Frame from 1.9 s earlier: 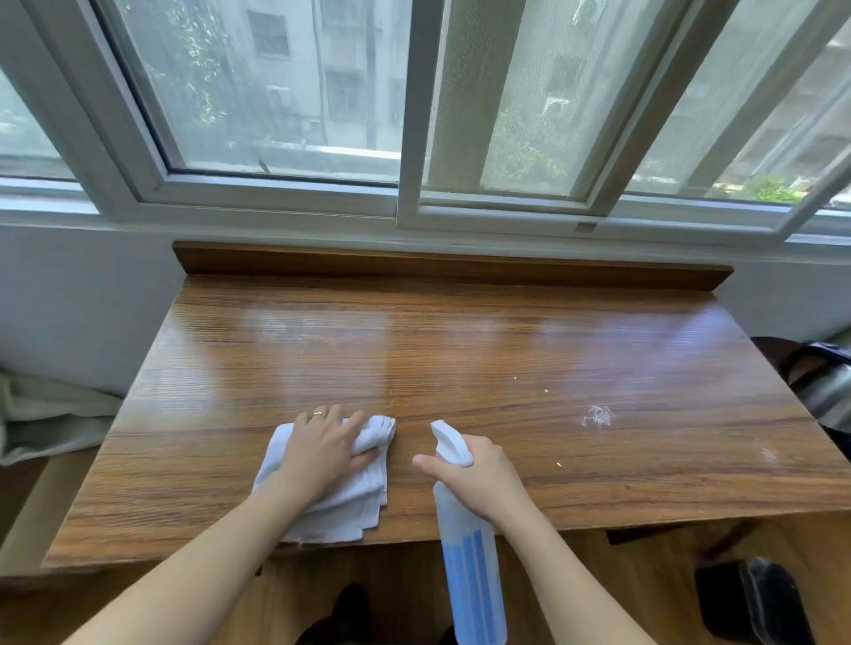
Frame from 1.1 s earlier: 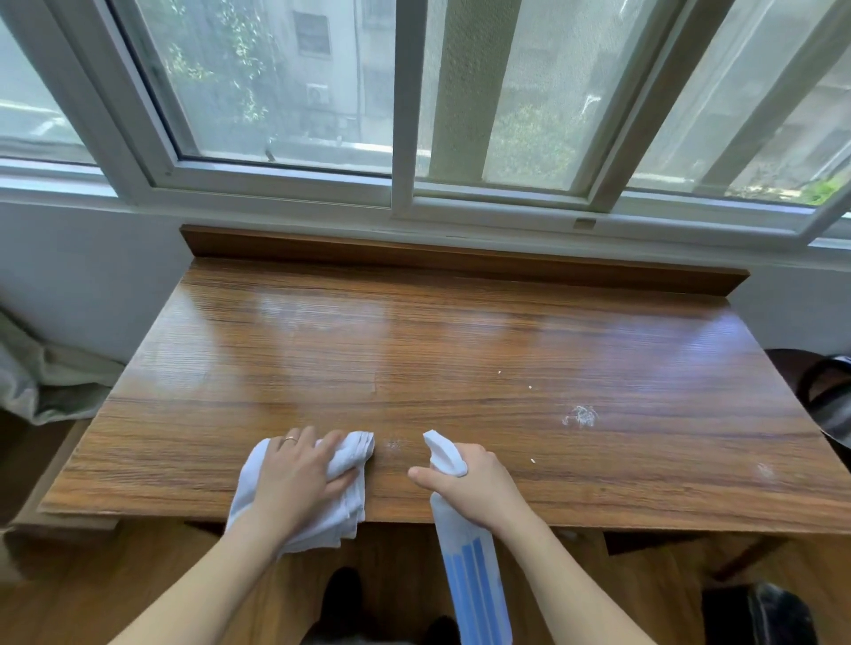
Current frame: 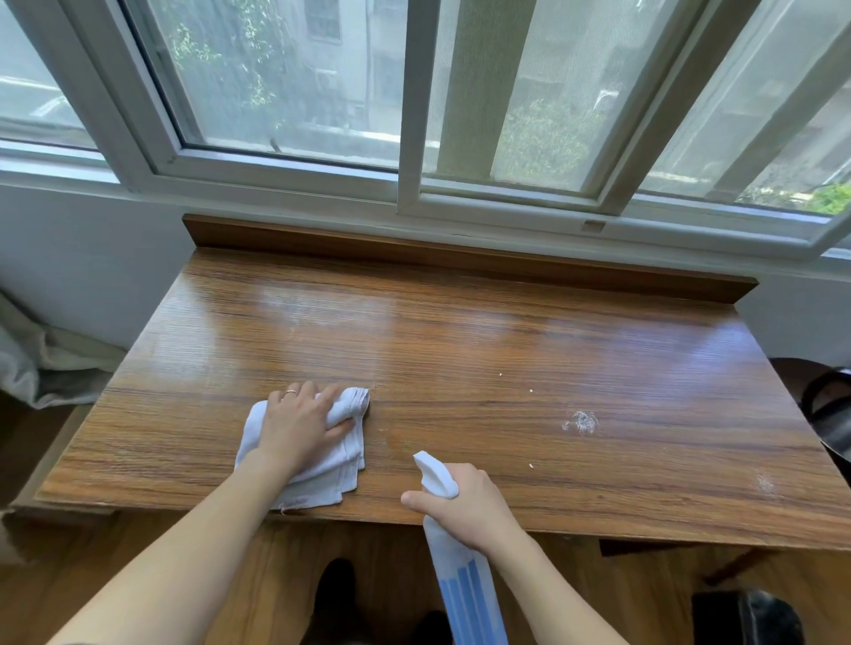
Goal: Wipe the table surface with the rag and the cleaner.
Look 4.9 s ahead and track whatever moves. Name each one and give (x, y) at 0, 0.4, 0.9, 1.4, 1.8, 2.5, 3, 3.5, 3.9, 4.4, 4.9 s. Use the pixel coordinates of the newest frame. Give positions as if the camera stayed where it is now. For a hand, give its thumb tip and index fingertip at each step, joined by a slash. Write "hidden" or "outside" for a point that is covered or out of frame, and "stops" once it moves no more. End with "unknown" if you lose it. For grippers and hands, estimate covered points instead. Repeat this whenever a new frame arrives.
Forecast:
white folded rag: (306, 448) (306, 444) (346, 393) (339, 482) (349, 452) (352, 492) (354, 442) (362, 463) (358, 506) (370, 433) (364, 513)
spray bottle with blue cleaner: (460, 568) (466, 567) (467, 526) (473, 513) (476, 516) (476, 521) (483, 539) (483, 534) (483, 522) stops
left hand: (350, 419)/(333, 395) (351, 413)/(334, 395) (389, 369)/(376, 345) (390, 461)/(374, 437) (399, 421)/(379, 406) (403, 481)/(388, 457) (401, 414)/(381, 399) (414, 446)/(399, 426) (414, 492)/(396, 461) (422, 407)/(393, 395) (417, 509)/(398, 478)
right hand: (401, 491)/(440, 503) (407, 496)/(449, 506) (417, 451)/(459, 465) (428, 435)/(455, 451) (431, 438)/(463, 454) (432, 442)/(459, 459) (434, 458)/(464, 472) (436, 457)/(467, 470) (435, 446)/(466, 459) stops

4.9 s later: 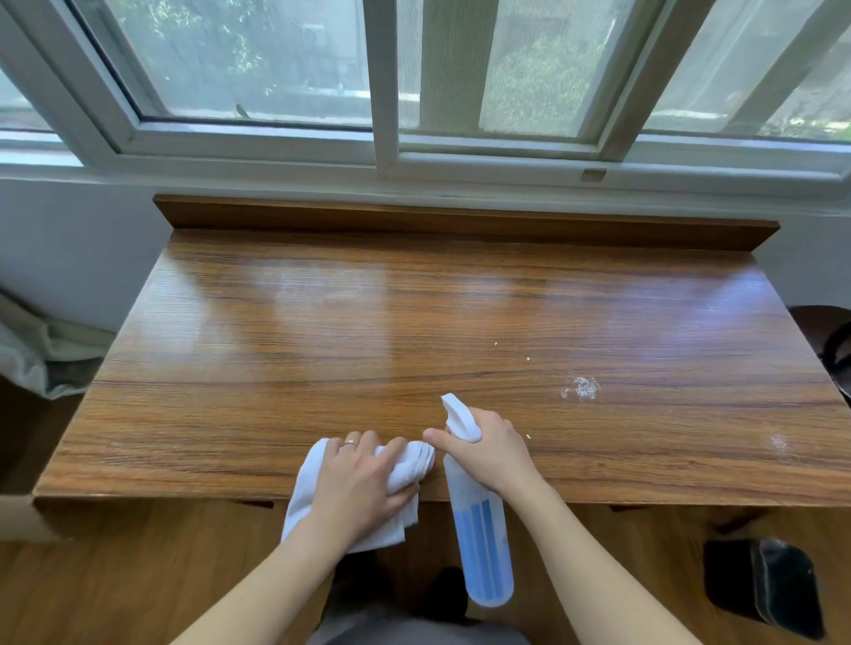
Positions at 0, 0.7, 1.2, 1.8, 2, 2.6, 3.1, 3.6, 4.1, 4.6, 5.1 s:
white folded rag: (356, 492) (362, 404) (358, 365) (363, 354) (363, 355) (385, 360) (402, 308) (401, 325) (402, 311) (405, 279) (403, 315)
spray bottle with blue cleaner: (477, 504) (497, 483) (464, 448) (481, 433) (486, 430) (490, 405) (496, 370) (494, 353) (497, 344) (499, 343) (490, 319)
left hand: (410, 486)/(391, 455) (412, 374)/(386, 356) (406, 342)/(388, 323) (410, 327)/(386, 312) (411, 326)/(387, 313) (432, 335)/(407, 323) (442, 287)/(419, 277) (443, 311)/(421, 297) (444, 289)/(421, 279) (448, 264)/(427, 247) (443, 299)/(422, 286)
right hand: (426, 426)/(456, 442) (440, 412)/(475, 423) (425, 371)/(458, 387) (439, 354)/(469, 375) (441, 347)/(465, 372) (449, 326)/(475, 352) (457, 309)/(492, 323) (458, 292)/(490, 304) (461, 287)/(489, 302) (464, 282)/(489, 302) (454, 262)/(472, 277)

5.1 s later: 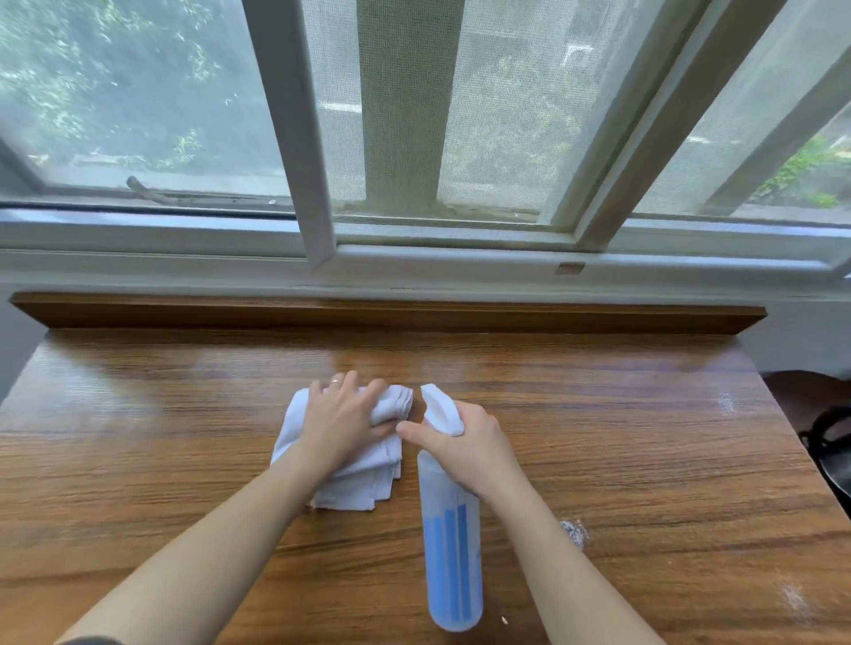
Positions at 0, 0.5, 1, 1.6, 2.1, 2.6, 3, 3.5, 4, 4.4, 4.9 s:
white folded rag: (344, 446) (350, 388) (353, 431) (357, 414) (354, 452) (360, 413) (360, 376) (354, 434) (341, 513) (345, 452) (343, 539)
spray bottle with blue cleaner: (449, 511) (453, 514) (451, 520) (454, 520) (447, 507) (437, 503) (439, 518) (446, 540) (460, 620) outside outside
left hand: (395, 424)/(371, 401) (403, 364)/(383, 332) (400, 435)/(382, 389) (401, 394)/(387, 363) (398, 452)/(384, 412) (396, 387)/(388, 360) (391, 352)/(382, 323) (405, 431)/(389, 386) (386, 504)/(371, 467) (387, 430)/(374, 396) (392, 526)/(377, 484)
right hand: (400, 423)/(425, 439) (403, 425)/(433, 444) (402, 422)/(432, 442) (401, 423)/(425, 442) (400, 407)/(419, 419) (388, 405)/(409, 416) (388, 422)/(420, 443) (401, 435)/(427, 455) (406, 496)/(428, 510) (406, 562)/(454, 589) (418, 580)/(462, 603)

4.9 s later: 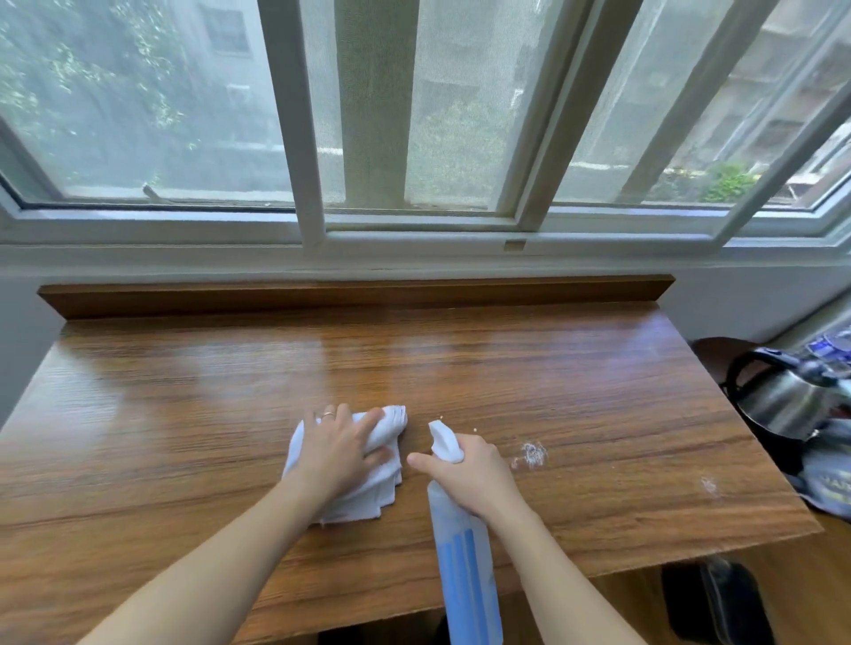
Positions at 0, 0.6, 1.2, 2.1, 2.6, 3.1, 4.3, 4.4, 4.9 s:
white folded rag: (346, 464) (349, 462) (365, 540) (368, 541) (364, 533) (366, 550) (376, 485) stops
spray bottle with blue cleaner: (463, 541) (500, 562) (514, 564) (522, 599) outside outside (583, 575) (576, 572) (558, 576)
left hand: (386, 448)/(371, 421) (384, 435)/(369, 409) (403, 519)/(384, 487) (408, 511)/(385, 480) (405, 497)/(385, 469) (412, 522)/(393, 492) (410, 444)/(383, 424) stops
right hand: (410, 453)/(445, 468) (437, 479)/(481, 489) (451, 474)/(487, 487) (455, 509)/(490, 522) (458, 538)/(485, 559) (486, 544)/(504, 550) (510, 499)/(544, 505) (507, 498)/(538, 504) (492, 499)/(518, 509)

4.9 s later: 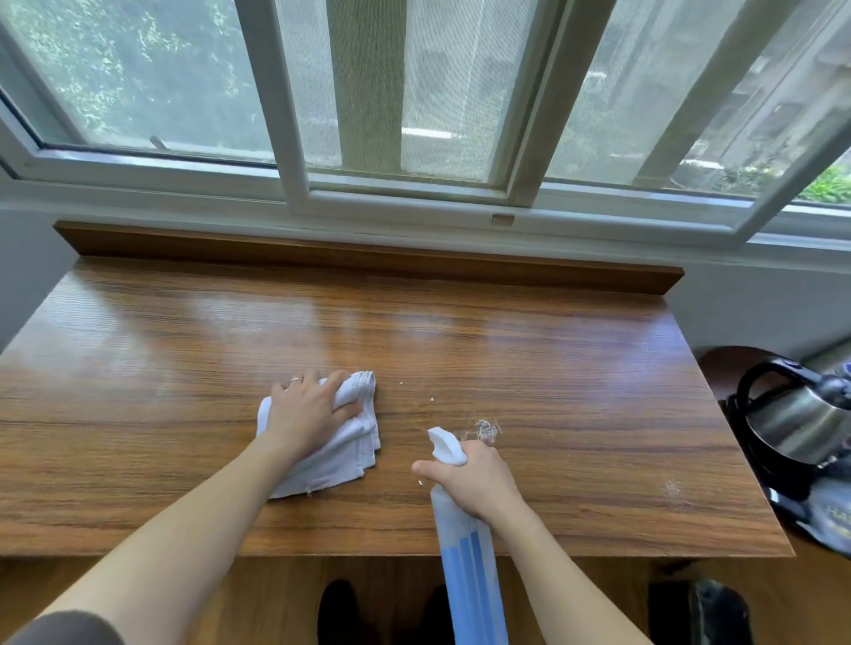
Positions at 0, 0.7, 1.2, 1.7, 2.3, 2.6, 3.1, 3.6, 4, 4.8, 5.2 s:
white folded rag: (320, 434) (346, 387) (350, 464) (366, 394) (362, 503) (366, 491) (376, 457) (371, 534) (371, 433) (367, 510) (372, 426)
spray bottle with blue cleaner: (464, 544) (463, 514) (461, 508) (474, 518) (472, 541) (473, 549) (480, 557) (479, 539) (474, 524) (467, 505) (466, 506)
left hand: (361, 402)/(340, 382) (384, 362)/(372, 342) (396, 448)/(382, 423) (406, 368)/(393, 346) (414, 492)/(396, 466) (412, 470)/(397, 443) (425, 440)/(405, 416) (422, 531)/(405, 496) (411, 409)/(393, 391) (412, 490)/(398, 461) (412, 402)/(388, 391)
right hand: (414, 461)/(441, 476) (422, 432)/(447, 449) (423, 425)/(449, 443) (430, 435)/(461, 453) (433, 449)/(458, 469) (433, 458)/(462, 478) (439, 466)/(464, 489) (436, 450)/(460, 472) (433, 439)/(459, 456) (425, 423)/(450, 445) (423, 424)/(449, 443)

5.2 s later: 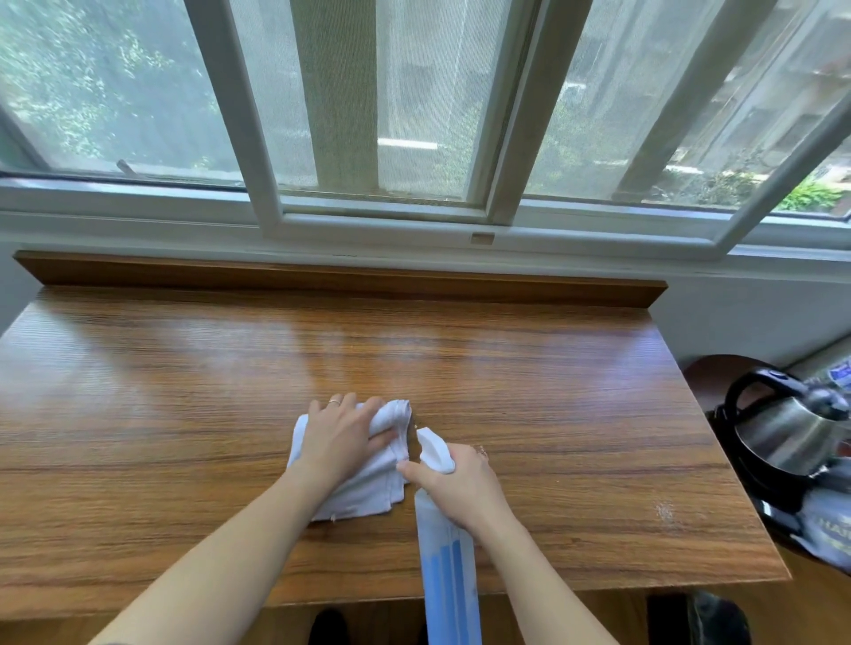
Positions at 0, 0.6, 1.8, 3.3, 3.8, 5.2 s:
white folded rag: (351, 459) (350, 545) (338, 439) (358, 349) (362, 359) (368, 370)
spray bottle with blue cleaner: (447, 549) (465, 502) (431, 430) (430, 387) (433, 387) (462, 406)
left hand: (392, 432)/(368, 420) (396, 521)/(378, 491) (381, 419)/(363, 400) (403, 340)/(378, 319) (406, 352)/(384, 335) (407, 353)/(382, 339)
right hand: (401, 461)/(428, 480) (410, 419)/(439, 435) (393, 361)/(414, 379) (398, 329)/(423, 343) (402, 327)/(423, 343) (428, 339)/(456, 355)

